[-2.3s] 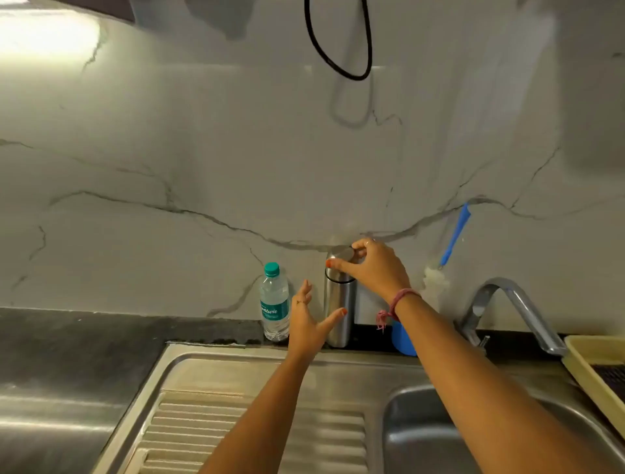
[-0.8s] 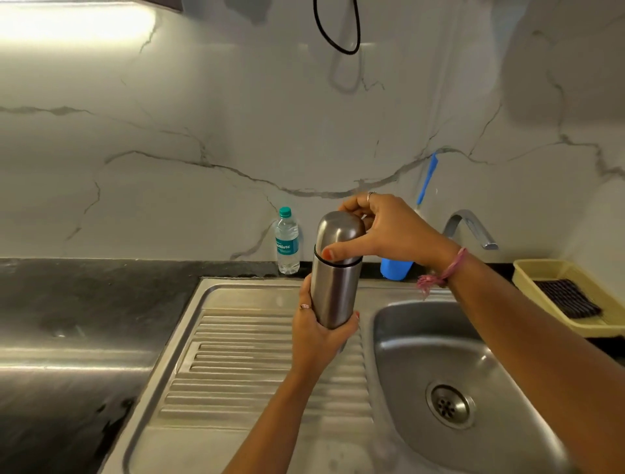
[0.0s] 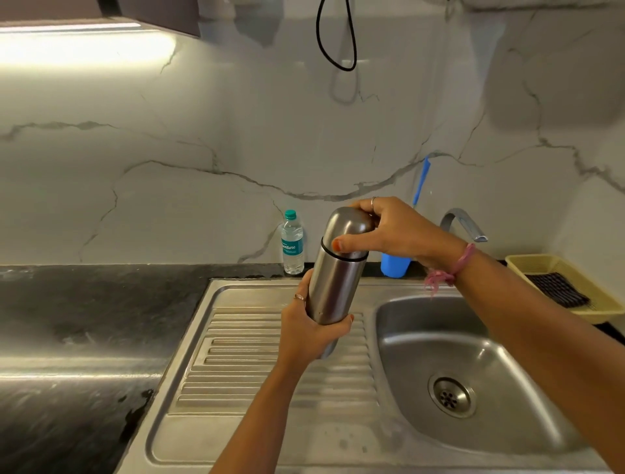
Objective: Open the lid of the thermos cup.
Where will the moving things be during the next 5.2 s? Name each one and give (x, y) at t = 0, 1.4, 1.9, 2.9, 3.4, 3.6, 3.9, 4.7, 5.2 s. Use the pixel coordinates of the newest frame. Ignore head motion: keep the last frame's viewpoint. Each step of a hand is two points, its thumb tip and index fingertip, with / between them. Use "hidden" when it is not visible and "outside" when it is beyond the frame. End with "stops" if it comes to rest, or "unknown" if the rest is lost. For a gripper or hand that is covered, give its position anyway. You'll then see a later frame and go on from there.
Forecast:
stainless steel thermos body: (330, 298) (332, 313) (326, 315) (320, 319) (297, 327) (292, 330) (287, 331) (290, 334) (292, 332)
steel thermos cap: (349, 233) (341, 244) (332, 250) (330, 254) (351, 266) (348, 308) (340, 326) (337, 333) (335, 334)
left hand: (353, 321)/(322, 272) (353, 335)/(327, 286) (346, 336)/(320, 289) (339, 342)/(313, 293) (319, 351)/(291, 308) (313, 353)/(285, 310) (308, 354)/(279, 311) (307, 361)/(284, 314) (311, 356)/(284, 307)
right hand: (332, 243)/(332, 215) (356, 262)/(321, 227) (328, 262)/(317, 229) (332, 270)/(314, 240) (348, 279)/(351, 248) (345, 328)/(345, 299) (337, 344)/(333, 314) (332, 339)/(333, 308) (282, 271)/(316, 275)

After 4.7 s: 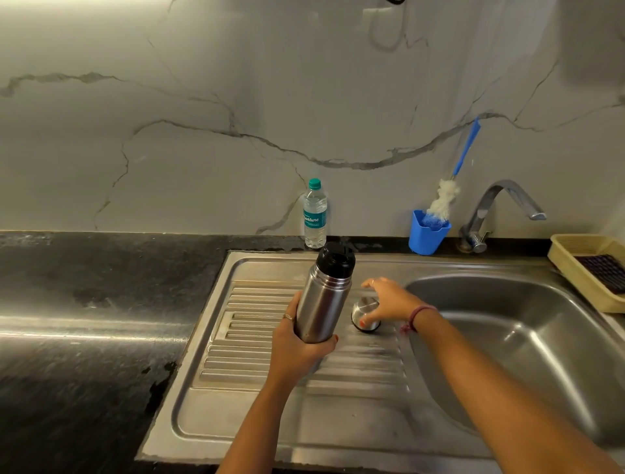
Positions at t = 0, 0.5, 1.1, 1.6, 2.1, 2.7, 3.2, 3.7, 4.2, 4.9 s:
black thermos stopper: (336, 260) (344, 251) (344, 245) (344, 245) (344, 239) (344, 247) (343, 245) (335, 244) (333, 245) (353, 228)
left hand: (336, 344)/(311, 294) (341, 340)/(313, 287) (344, 341)/(317, 289) (345, 341)/(319, 290) (343, 340)/(321, 290) (344, 337)/(322, 291) (345, 337)/(323, 290) (342, 335)/(317, 287) (339, 336)/(315, 289) (337, 337)/(312, 289)
right hand: (359, 320)/(360, 286) (317, 250)/(351, 254) (317, 251)/(339, 240) (318, 251)/(333, 237) (322, 255)/(325, 233) (354, 270)/(316, 238) (337, 269)/(321, 226) (338, 259)/(308, 224) (331, 261)/(310, 233) (355, 244)/(334, 212)

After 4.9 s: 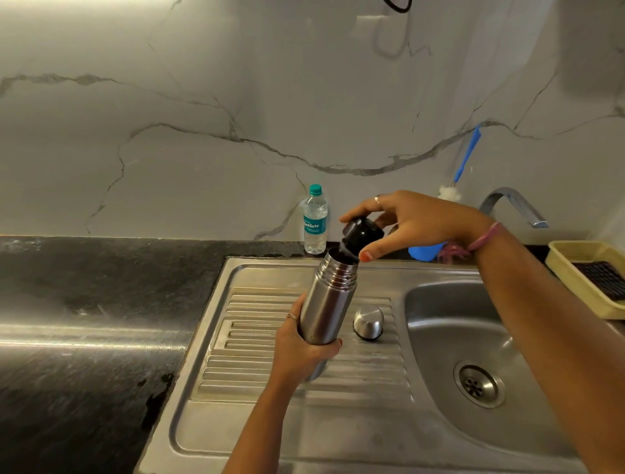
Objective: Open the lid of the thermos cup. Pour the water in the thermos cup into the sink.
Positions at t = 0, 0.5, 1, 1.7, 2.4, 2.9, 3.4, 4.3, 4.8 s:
stainless steel thermos body: (324, 313) (312, 314) (316, 313) (357, 291) (541, 312) outside outside outside outside
black thermos stopper: (360, 237) (392, 335) (374, 361) stops
left hand: (341, 347)/(316, 298) (334, 347)/(303, 301) (340, 347)/(309, 301) (386, 331)/(351, 280) (572, 366)/(537, 304) (464, 365)/(460, 349) (449, 371)/(448, 357) (450, 374)/(451, 361) (451, 375)/(451, 363)
right hand: (363, 253)/(341, 220) (384, 355)/(376, 318) (370, 380)/(360, 338) (380, 330)/(379, 280) (529, 330)/(534, 297) (613, 371)/(614, 334) (622, 385)/(608, 338) outside/(614, 316) (622, 350)/(604, 302)

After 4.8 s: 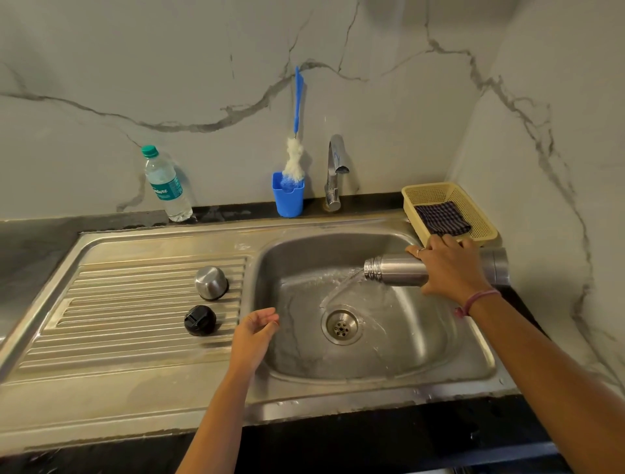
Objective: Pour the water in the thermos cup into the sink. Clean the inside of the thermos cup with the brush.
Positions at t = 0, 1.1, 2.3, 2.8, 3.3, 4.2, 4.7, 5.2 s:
stainless steel thermos body: (435, 269) (424, 256) (404, 261) (332, 270) (288, 266) (267, 255) (263, 253) (260, 254)
blue and white bottle brush: (295, 146) (295, 146) (295, 146) (295, 146) (295, 146) (294, 146) (288, 135) (282, 66)
left hand: (276, 323)/(276, 312) (276, 322)/(276, 311) (284, 314)/(283, 305) (316, 280)/(292, 254) (301, 261)/(281, 238) (283, 251)/(261, 226) (278, 249)/(255, 225) (277, 249)/(253, 224)
right hand: (415, 281)/(407, 240) (411, 262)/(387, 244) (394, 276)/(375, 239) (322, 292)/(332, 245) (290, 283)/(290, 253) (291, 112)/(300, 115) (284, 97)/(283, 105) (289, 10)/(271, 12)

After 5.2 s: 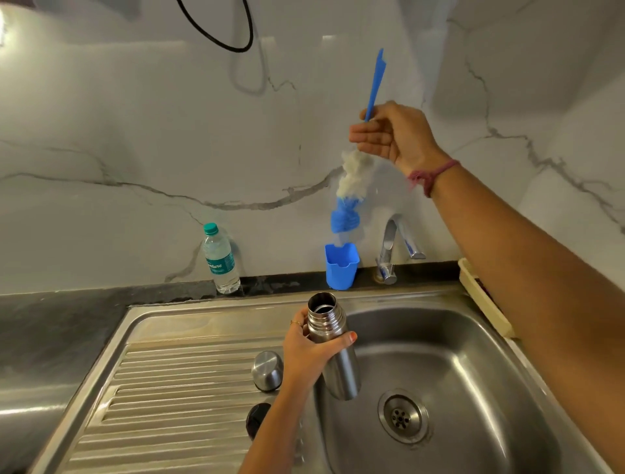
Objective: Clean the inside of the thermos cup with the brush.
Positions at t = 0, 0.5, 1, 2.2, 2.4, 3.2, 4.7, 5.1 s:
stainless steel thermos body: (333, 346) (339, 363) (351, 376) (372, 365) (386, 349) (397, 327) (390, 332) (390, 332)
blue and white bottle brush: (358, 159) (424, 260) (454, 343) (494, 357) (486, 354) (492, 363) (484, 374) (485, 376)
left hand: (352, 341)/(323, 311) (359, 360)/(328, 325) (372, 372)/(343, 336) (396, 370)/(365, 308) (407, 353)/(376, 286) (417, 327)/(390, 268) (409, 331)/(387, 273) (408, 330)/(385, 271)
right hand: (376, 116)/(360, 119) (466, 176)/(453, 223) (478, 384)/(474, 380) (538, 408)/(528, 391) (526, 401)/(519, 385) (521, 402)/(513, 393) (512, 412)/(506, 405) (514, 414)/(509, 412)

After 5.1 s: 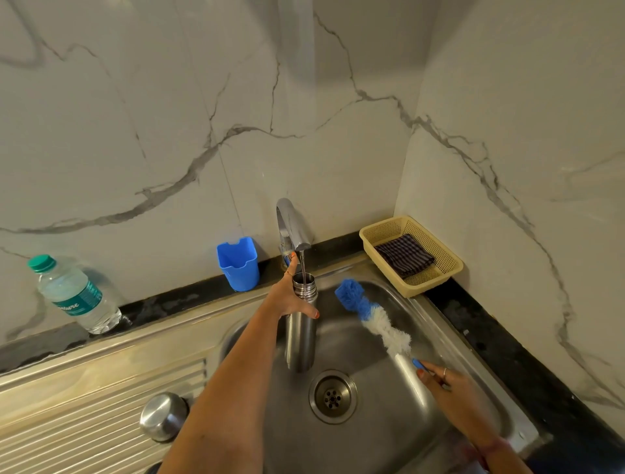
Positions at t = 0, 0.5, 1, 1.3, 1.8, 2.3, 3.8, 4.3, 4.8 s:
stainless steel thermos body: (302, 324) (300, 325) (302, 323) (295, 329) (291, 332) (288, 340) (285, 330) stops
blue and white bottle brush: (395, 340) (396, 338) (400, 329) (399, 322) (406, 309) (387, 268) (350, 256) (330, 265) (329, 270)
left hand: (318, 319)/(288, 260) (318, 320)/(289, 259) (317, 326)/(289, 264) (314, 331)/(294, 297) (315, 334)/(298, 296) (313, 341)/(303, 299) (310, 334)/(300, 290) (309, 326)/(298, 286) (315, 328)/(297, 290)
right hand: (420, 373)/(416, 373) (422, 372)/(416, 367) (427, 361)/(420, 354) (429, 356)/(423, 348) (450, 331)/(433, 319) (427, 250)/(402, 251) (371, 234)/(373, 238) (356, 232)/(335, 237) (345, 252)/(362, 258)

